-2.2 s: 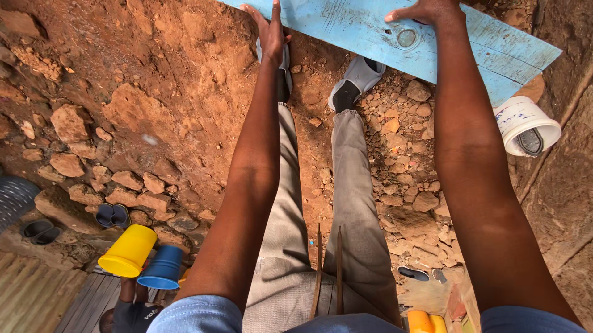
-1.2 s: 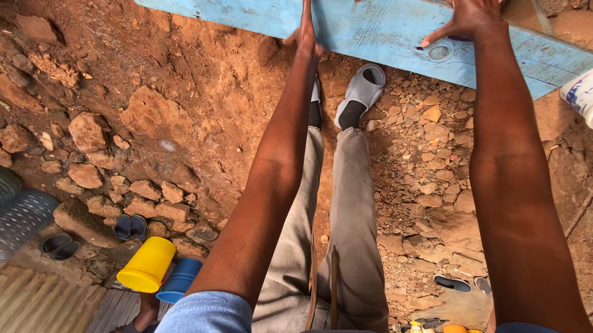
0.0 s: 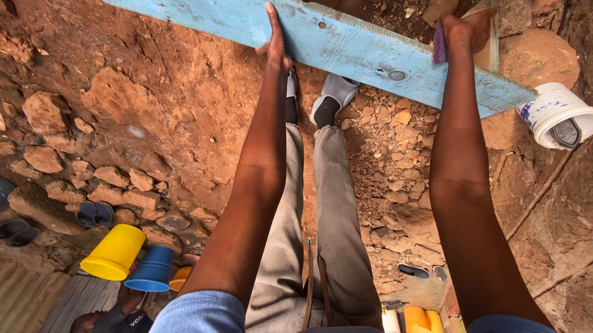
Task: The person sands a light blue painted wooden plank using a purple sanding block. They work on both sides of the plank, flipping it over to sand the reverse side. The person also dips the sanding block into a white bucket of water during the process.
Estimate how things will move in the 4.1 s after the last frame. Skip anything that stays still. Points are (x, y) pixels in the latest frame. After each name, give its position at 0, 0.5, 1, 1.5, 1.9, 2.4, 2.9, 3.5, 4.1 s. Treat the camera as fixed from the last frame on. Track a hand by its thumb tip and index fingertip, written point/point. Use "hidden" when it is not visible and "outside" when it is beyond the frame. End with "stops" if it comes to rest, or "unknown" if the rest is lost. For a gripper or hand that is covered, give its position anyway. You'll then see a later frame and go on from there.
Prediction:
light blue wooden bench: (334, 44) (328, 49) (338, 52) (377, 64) (403, 76) (418, 65) (539, 132) (510, 118) (456, 159)
purple scrubbing pad: (439, 43) (439, 56) (433, 53) (466, 75) (485, 96) (487, 92) hidden hidden (562, 263)
left hand: (267, 15)/(270, 15) (273, 22)/(271, 40) (246, 38)/(262, 47) (258, 55)/(289, 39) (305, 59)/(337, 60) (369, 54)/(334, 64) (584, 125)/(552, 101) (532, 106)/(504, 68) (455, 150)/(442, 103)
right hand: (442, 22)/(485, 14) (441, 41)/(451, 47) (446, 35)/(453, 43) (489, 49)/(498, 55) (519, 74)/(543, 80) (515, 77)/(585, 70) (466, 97)/(491, 92) (390, 123)/(408, 116) (587, 240)/outside

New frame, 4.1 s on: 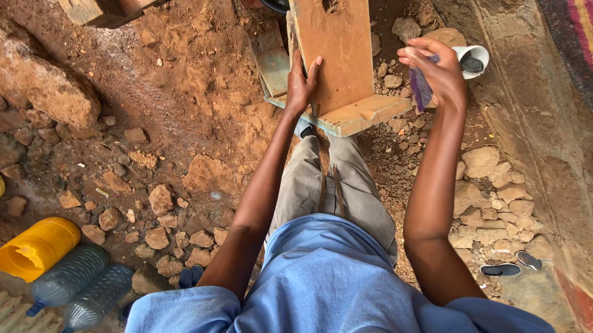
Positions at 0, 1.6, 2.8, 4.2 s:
light blue wooden bench: (335, 69) (385, 29) outside (374, 1)
purple scrubbing pad: (422, 85) (388, 77) outside (291, 12)
left hand: (321, 58)/(309, 47) outside outside outside
right hand: (402, 57)/(406, 46) (423, 37)/(400, 44) outside outside

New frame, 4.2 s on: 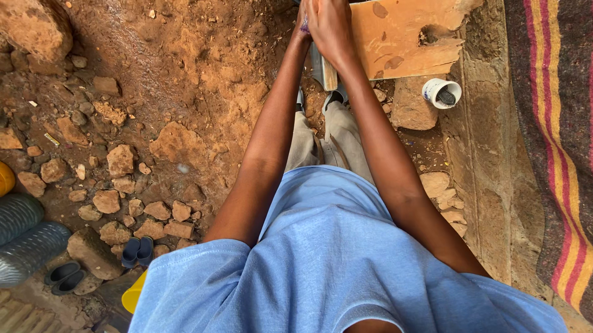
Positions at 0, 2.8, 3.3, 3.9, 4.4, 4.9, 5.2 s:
light blue wooden bench: (385, 42) hidden (385, 47) (372, 58) (390, 58) (409, 57) (373, 57)
purple scrubbing pad: (305, 25) (313, 57) (351, 22) (353, 31) (354, 38) hidden hidden
right hand: (311, 4)/outside (318, 51)/(320, 41) (349, 39)/(351, 17) (393, 18)/outside (351, 52)/(348, 35) (379, 33)/(383, 14) (383, 34)/(384, 25)

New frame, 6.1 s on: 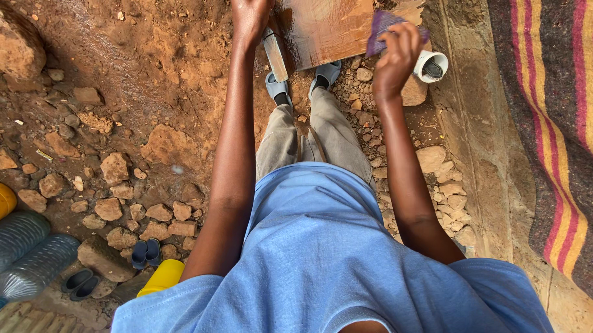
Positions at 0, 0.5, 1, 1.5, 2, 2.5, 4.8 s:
light blue wooden bench: (334, 32) (319, 35) (324, 28) (323, 31) (344, 40) (350, 27) (343, 25)
purple scrubbing pad: (386, 31) (324, 12) (341, 5) outside (383, 8) (326, 58) (373, 19)
left hand: outside/(268, 1) outside/(267, 3) outside (262, 15)/outside (276, 28)/(272, 6) (271, 24)/outside (277, 9)/(278, 12)
right hand: (395, 48)/(380, 40) (342, 23)/(333, 4) outside outside outside/(393, 2) (339, 74)/(329, 64) (371, 49)/(360, 30)

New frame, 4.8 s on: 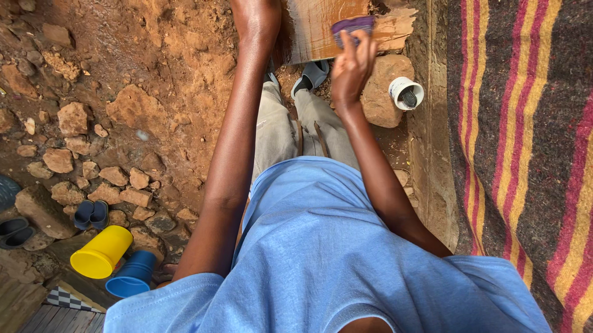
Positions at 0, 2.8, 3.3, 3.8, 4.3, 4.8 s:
light blue wooden bench: (324, 28) hidden hidden hidden (311, 25) (307, 25)
purple scrubbing pad: (352, 30) (299, 22) (328, 26) (318, 32) (285, 49) (334, 61)
right hand: (346, 58)/(338, 37) (294, 85)/(296, 31) (347, 45)/(332, 25) (309, 34)/(312, 16) (292, 61)/(287, 47) (331, 48)/(328, 48)

